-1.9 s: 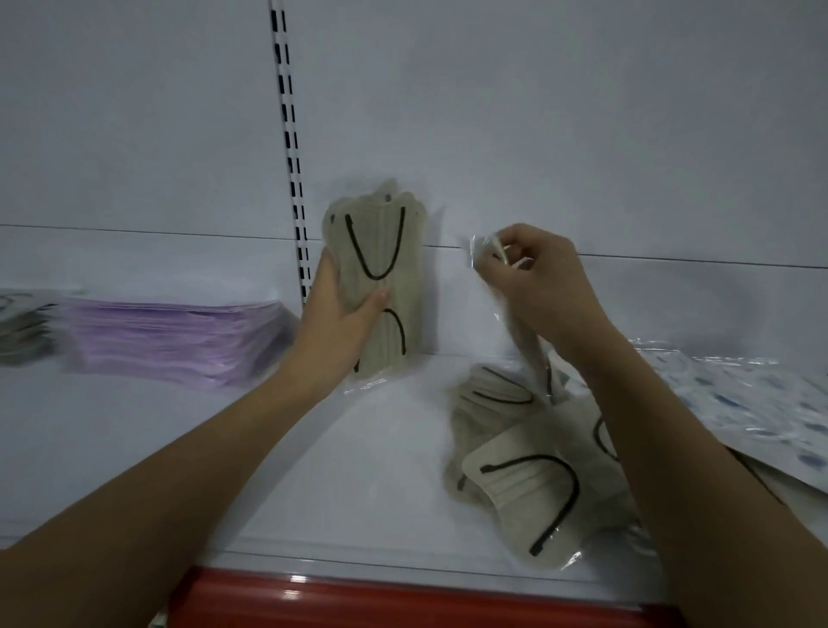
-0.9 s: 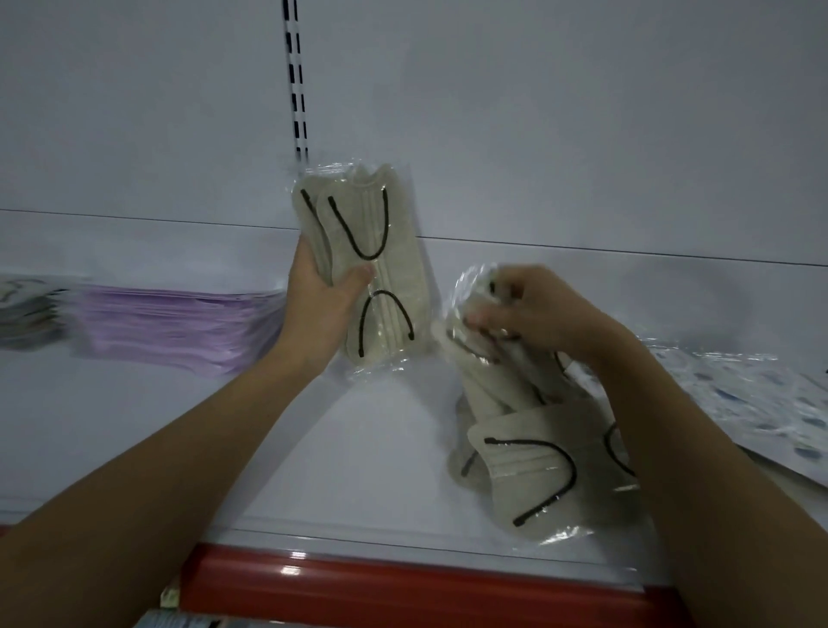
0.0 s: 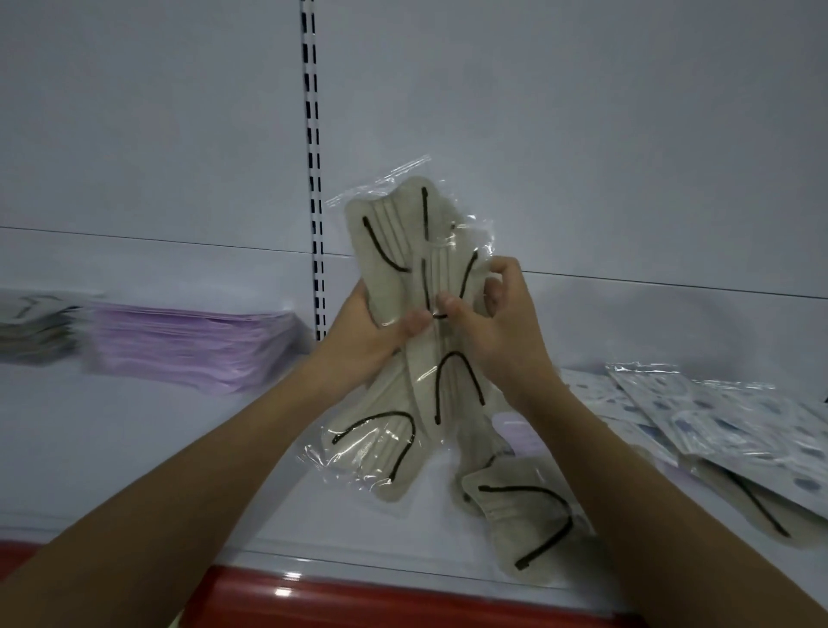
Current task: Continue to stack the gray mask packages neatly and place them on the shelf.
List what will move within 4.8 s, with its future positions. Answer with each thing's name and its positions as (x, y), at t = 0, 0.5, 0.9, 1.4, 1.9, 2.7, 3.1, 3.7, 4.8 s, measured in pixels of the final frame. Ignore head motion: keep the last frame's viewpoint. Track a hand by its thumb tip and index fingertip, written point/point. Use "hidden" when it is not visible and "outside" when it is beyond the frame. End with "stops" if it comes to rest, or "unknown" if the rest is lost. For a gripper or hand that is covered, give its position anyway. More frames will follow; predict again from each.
stack of gray mask packages: (411, 304) (330, 245) (287, 235) (407, 293) (426, 304) (380, 280) (421, 328) (396, 301) (430, 347)
gray mask package: (382, 421) (378, 361) (532, 236) (385, 266) (420, 311) (382, 286) hidden hidden hidden
gray mask package: (480, 447) (480, 447) (480, 447) (480, 447) (480, 447) (474, 419) (450, 384) (419, 350) hidden
gray mask package: (537, 511) (537, 511) (537, 511) (537, 511) (537, 511) (537, 511) (537, 511) (574, 536) (434, 377)
left hand: (441, 310)/(415, 276) (375, 273)/(369, 281) (343, 261)/(325, 254) (407, 312)/(395, 278) (419, 337)/(405, 294) (389, 301)/(365, 261) (446, 363)/(439, 310) (405, 326)/(381, 289) (443, 343)/(442, 309)
right hand: (443, 299)/(466, 275) (422, 351)/(423, 331) (552, 269)/(563, 264) (427, 309)/(462, 255) (495, 320)/(484, 346) (469, 338)/(463, 342) (439, 297)/(440, 277) (475, 479)/(467, 451) (456, 292)/(470, 283)

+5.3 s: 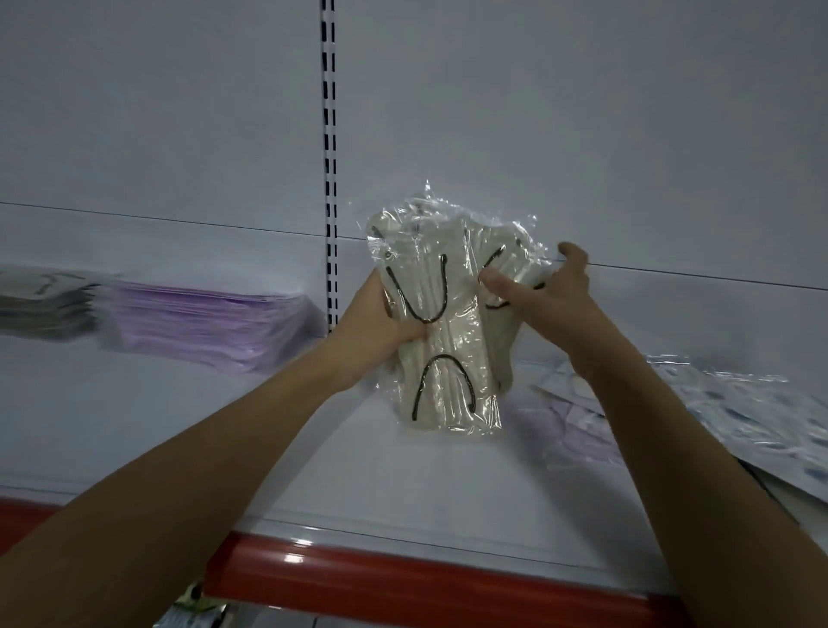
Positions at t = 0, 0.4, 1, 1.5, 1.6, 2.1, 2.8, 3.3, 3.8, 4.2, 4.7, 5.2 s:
stack of gray mask packages: (442, 317) (433, 301) (420, 277) (413, 268) (406, 271) (418, 299) (460, 335) (465, 367) (359, 337) (50, 270) outside outside
gray mask package: (436, 330) (432, 312) (430, 286) hidden hidden hidden hidden hidden hidden hidden hidden hidden
purple mask package: (576, 434) (576, 434) (576, 434) (572, 441) (565, 436) (569, 371) (522, 348) (524, 364) (523, 360) (508, 394) stops
left hand: (431, 330)/(421, 278) (443, 287)/(407, 236) (437, 300)/(407, 249) (441, 282)/(394, 243) (431, 283)/(385, 242) (456, 302)/(404, 252) (510, 370)/(469, 299) (507, 355)/(472, 314) (348, 316)/(339, 292) (71, 267)/(57, 224) outside outside
right hand: (478, 272)/(546, 249) (449, 280)/(471, 240) (520, 268)/(516, 276) (513, 411)/(497, 399) (507, 424)/(488, 384) (534, 250)/(557, 253) (534, 330)/(538, 312) (540, 342)/(541, 335) (532, 344)/(530, 333) outside/(85, 207) outside/(39, 207) (18, 259)/(34, 270)

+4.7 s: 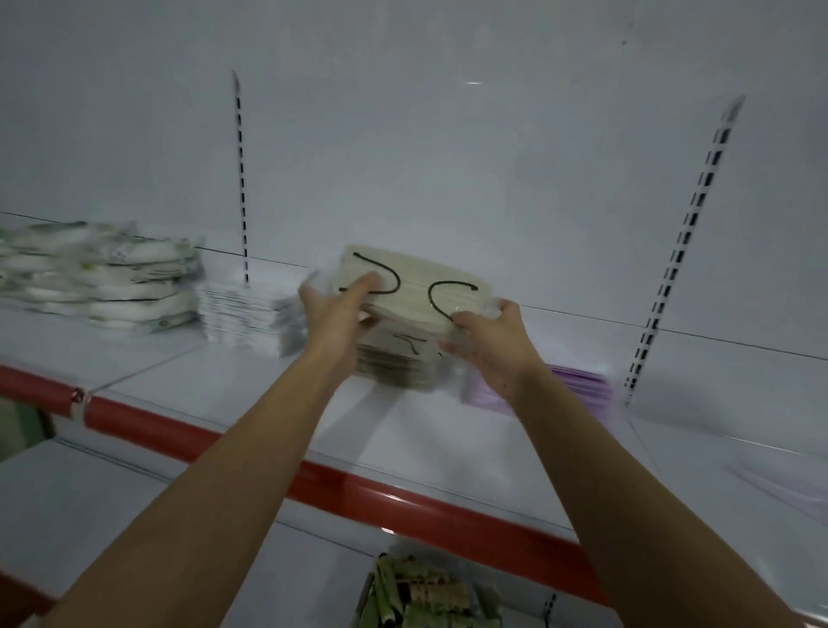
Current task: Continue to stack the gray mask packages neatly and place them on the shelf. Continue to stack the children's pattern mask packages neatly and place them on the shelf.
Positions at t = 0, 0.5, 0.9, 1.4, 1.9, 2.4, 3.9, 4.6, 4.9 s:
stack of gray mask packages: (411, 293) (385, 335) (373, 329) (371, 330) (353, 387) (344, 389) (367, 335) (359, 326) (371, 330)
left hand: (381, 277)/(343, 264) (378, 344)/(377, 319) (368, 325)/(376, 309) (370, 325)/(375, 303) (405, 404)/(405, 350) (335, 387)/(307, 329) (369, 353)/(378, 317) (368, 328)/(379, 294) (397, 297)/(401, 280)
right hand: (452, 316)/(481, 300) (408, 327)/(414, 336) (386, 327)/(393, 313) (419, 300)/(419, 302) (419, 412)/(439, 384) (395, 386)/(437, 355) (373, 313)/(397, 307) (365, 338)/(390, 310) (422, 289)/(428, 299)

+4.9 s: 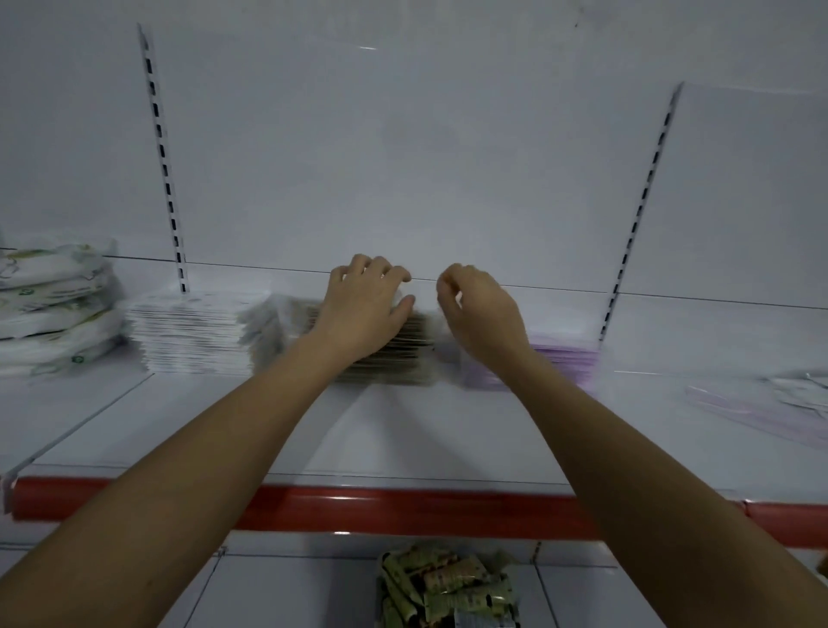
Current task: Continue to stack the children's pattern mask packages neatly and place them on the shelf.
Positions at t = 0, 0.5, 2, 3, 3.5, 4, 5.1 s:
stack of patterned mask packages: (802, 392) (802, 392) (718, 345) (626, 274) (680, 324) (650, 308) (695, 337)
left hand: (411, 291)/(405, 273) (737, 398)/(717, 403) outside (803, 291)/(764, 273) outside (817, 314)/(801, 298) outside
right hand: (444, 280)/(444, 290) (757, 396)/(773, 421) outside outside outside outside outside

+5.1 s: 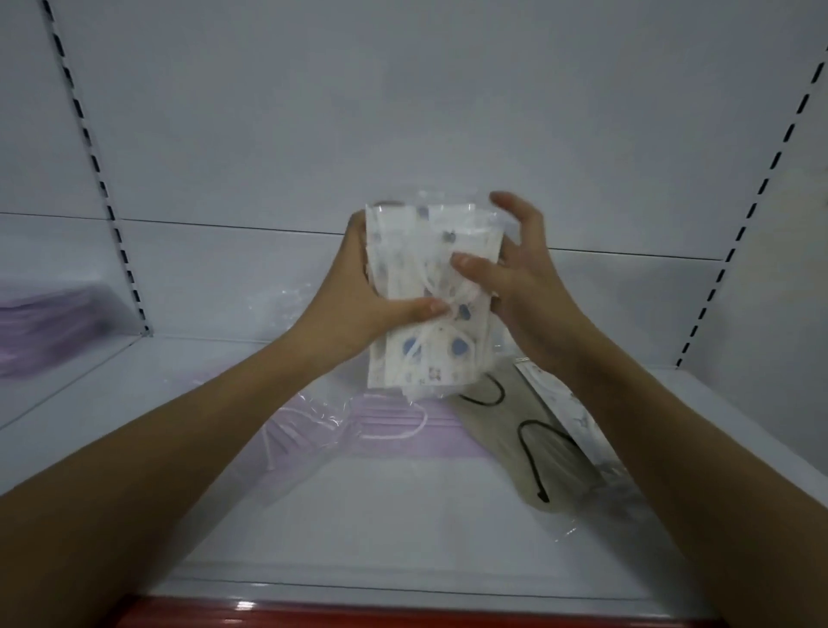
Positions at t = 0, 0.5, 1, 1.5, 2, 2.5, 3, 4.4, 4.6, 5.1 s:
stack of patterned mask packages: (430, 295) (437, 312) (446, 315) (428, 310) (435, 264) (419, 320) (375, 216) outside outside outside
patterned mask package: (437, 300) (454, 315) hidden hidden hidden hidden hidden hidden hidden hidden
patterned mask package: (569, 408) (588, 405) (472, 311) (445, 308) hidden hidden hidden hidden hidden hidden
patterned mask package: hidden hidden (592, 407) (600, 336) (447, 279) (424, 321) hidden hidden hidden hidden
left hand: (441, 314)/(400, 224) (445, 317)/(376, 203) (458, 318)/(451, 270) (431, 307)/(429, 249) (443, 305)/(356, 157) (446, 319)/(398, 240) (389, 199)/(332, 191) outside outside outside
right hand: (454, 260)/(491, 198) (554, 389)/(555, 343) (468, 257)/(488, 231) (561, 285)/(559, 270) (452, 263)/(500, 209) (449, 261)/(438, 268) (425, 257)/(452, 244) outside outside outside

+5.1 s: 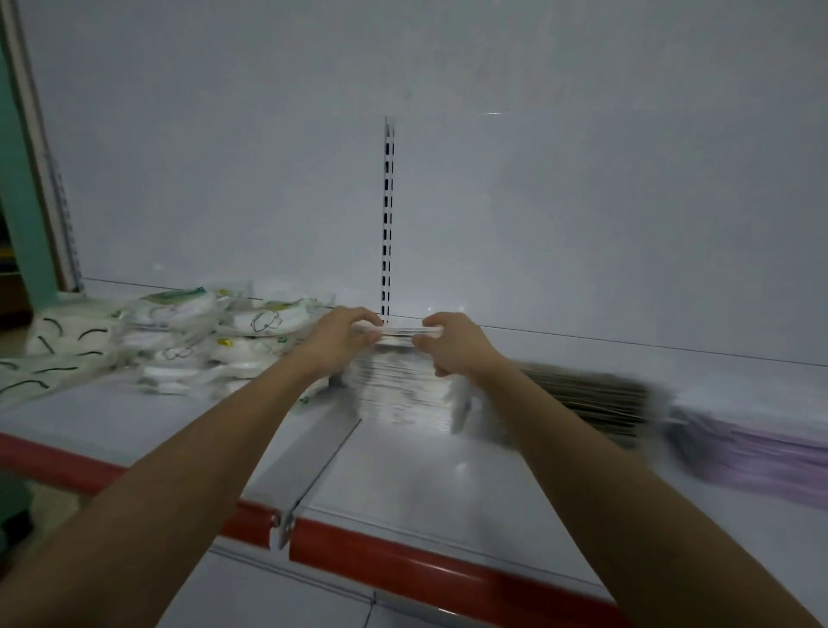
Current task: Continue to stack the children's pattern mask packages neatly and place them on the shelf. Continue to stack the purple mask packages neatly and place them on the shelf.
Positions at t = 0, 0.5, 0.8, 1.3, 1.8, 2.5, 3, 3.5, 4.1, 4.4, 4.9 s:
left hand: (382, 332)/(384, 328) (400, 357)/(406, 325) (411, 332)/(416, 308) (593, 384)/(574, 398) outside outside outside outside outside outside outside
right hand: (415, 335)/(425, 322) (409, 328)/(422, 313) (437, 301)/(446, 314) (633, 413)/(686, 441) outside outside outside outside outside outside outside

